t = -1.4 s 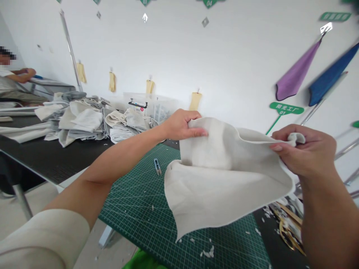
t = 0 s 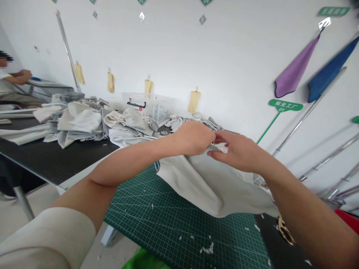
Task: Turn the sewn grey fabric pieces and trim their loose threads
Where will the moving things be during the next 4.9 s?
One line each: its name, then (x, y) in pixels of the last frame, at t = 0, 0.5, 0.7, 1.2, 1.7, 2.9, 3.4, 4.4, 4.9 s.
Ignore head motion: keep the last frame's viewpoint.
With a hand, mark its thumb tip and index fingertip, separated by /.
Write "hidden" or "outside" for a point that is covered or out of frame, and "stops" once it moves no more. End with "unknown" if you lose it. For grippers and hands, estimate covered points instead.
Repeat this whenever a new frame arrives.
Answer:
light grey sewn fabric piece: (216, 183) (218, 182) (225, 176) (235, 172) (240, 162) (231, 157) (229, 156) (266, 186) (261, 187)
left hand: (206, 142)/(205, 143) (206, 143)/(205, 135) (198, 151)/(200, 143) (195, 156)/(198, 152) (182, 146)/(185, 144) (166, 119)/(172, 118) (166, 113)/(172, 116) (202, 162)/(199, 152) (210, 159)/(204, 162)
right hand: (212, 152)/(213, 141) (223, 135)/(220, 139) (234, 129)/(230, 132) (248, 123)/(243, 120) (283, 119)/(285, 116) (280, 136)/(282, 132) (279, 139)/(281, 136) unknown

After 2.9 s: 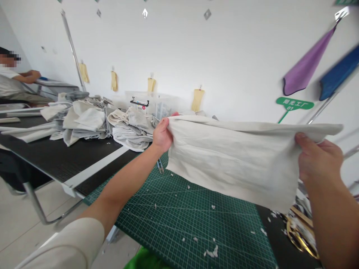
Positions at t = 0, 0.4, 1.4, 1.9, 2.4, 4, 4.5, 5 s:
light grey sewn fabric piece: (238, 158) (236, 157) (276, 190) (271, 191) (250, 173) (234, 173) (242, 174) (207, 184)
left hand: (169, 117)/(175, 117) (170, 112)/(176, 115) (206, 163)/(203, 152) (215, 159)/(209, 163) (177, 121)/(186, 124) (189, 134)/(188, 121) (178, 117)/(178, 113) (186, 138)/(185, 136)

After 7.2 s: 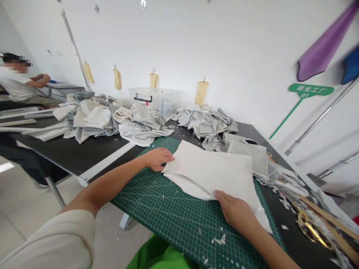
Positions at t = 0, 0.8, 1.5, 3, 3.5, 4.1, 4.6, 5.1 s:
light grey sewn fabric piece: (216, 175) (217, 175) (217, 175) (212, 178) stops
left hand: (166, 169)/(175, 161) (171, 170)/(177, 164) (173, 171)/(179, 164) unknown
right hand: (225, 203)/(215, 195) (224, 203)/(214, 195) (223, 203)/(213, 195) (234, 225)/(236, 228) (232, 229)/(235, 224) (233, 232)/(223, 209) (229, 204)/(223, 196) (224, 206)/(219, 193)

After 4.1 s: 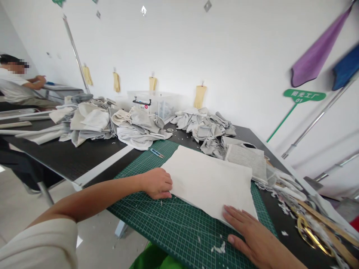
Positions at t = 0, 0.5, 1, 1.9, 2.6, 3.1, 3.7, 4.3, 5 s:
light grey sewn fabric piece: (210, 183) (209, 183) (208, 184) (207, 183) (218, 185) (231, 198) (231, 201) (232, 195) (228, 197)
left hand: (169, 196)/(168, 191) (174, 155)/(174, 152) (184, 159)/(174, 159) (176, 161)/(180, 160) (205, 155)/(207, 155) (247, 185)/(245, 186) (267, 205)/(264, 205) (223, 174)/(224, 174) (217, 179)/(216, 172)
right hand: (233, 239)/(222, 215) (229, 210)/(222, 201) (223, 212)/(218, 198) (223, 214)/(218, 199) (214, 216)/(210, 194) (213, 233)/(208, 211) (210, 249)/(210, 220) (235, 225)/(229, 219) (223, 205)/(223, 191)

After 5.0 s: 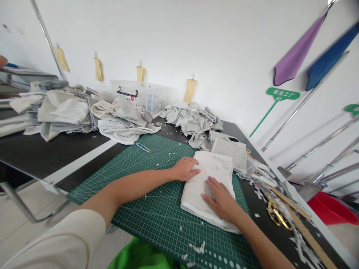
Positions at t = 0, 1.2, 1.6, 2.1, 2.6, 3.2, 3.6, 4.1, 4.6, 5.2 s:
left hand: (200, 171)/(200, 165) (217, 173)/(218, 164) (217, 174)/(221, 162) (206, 171)/(210, 162) (210, 205)/(221, 194) (203, 188)/(210, 179) (199, 164)/(201, 153) (198, 159)/(193, 156) (205, 157)/(201, 159) (208, 154)/(212, 153)
right hand: (205, 195)/(206, 182) (208, 194)/(212, 181) (208, 194)/(212, 182) (208, 193)/(212, 182) (205, 206)/(211, 181) (205, 206)/(213, 181) (206, 205)/(213, 181) (206, 204)/(213, 181) (207, 201)/(213, 182) (209, 217)/(207, 191)

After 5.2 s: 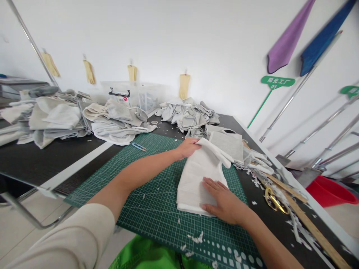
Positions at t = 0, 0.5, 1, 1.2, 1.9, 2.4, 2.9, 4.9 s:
light grey sewn fabric piece: (203, 178) (203, 178) (203, 153) (204, 151) (206, 144) (205, 143) (209, 141) (233, 185)
left hand: (201, 147)/(206, 145) (201, 145)/(207, 143) (204, 126)/(212, 121) (207, 122)/(214, 115) (204, 112)/(211, 104) (206, 113)/(215, 103) (208, 111)/(217, 105) (188, 157)/(200, 166)
right hand: (204, 208)/(203, 183) (208, 197)/(208, 178) (224, 185)/(223, 174) (205, 189)/(204, 170) (204, 183)/(206, 166) (206, 177)/(212, 159) (230, 160)/(239, 149) (244, 165)/(241, 162)

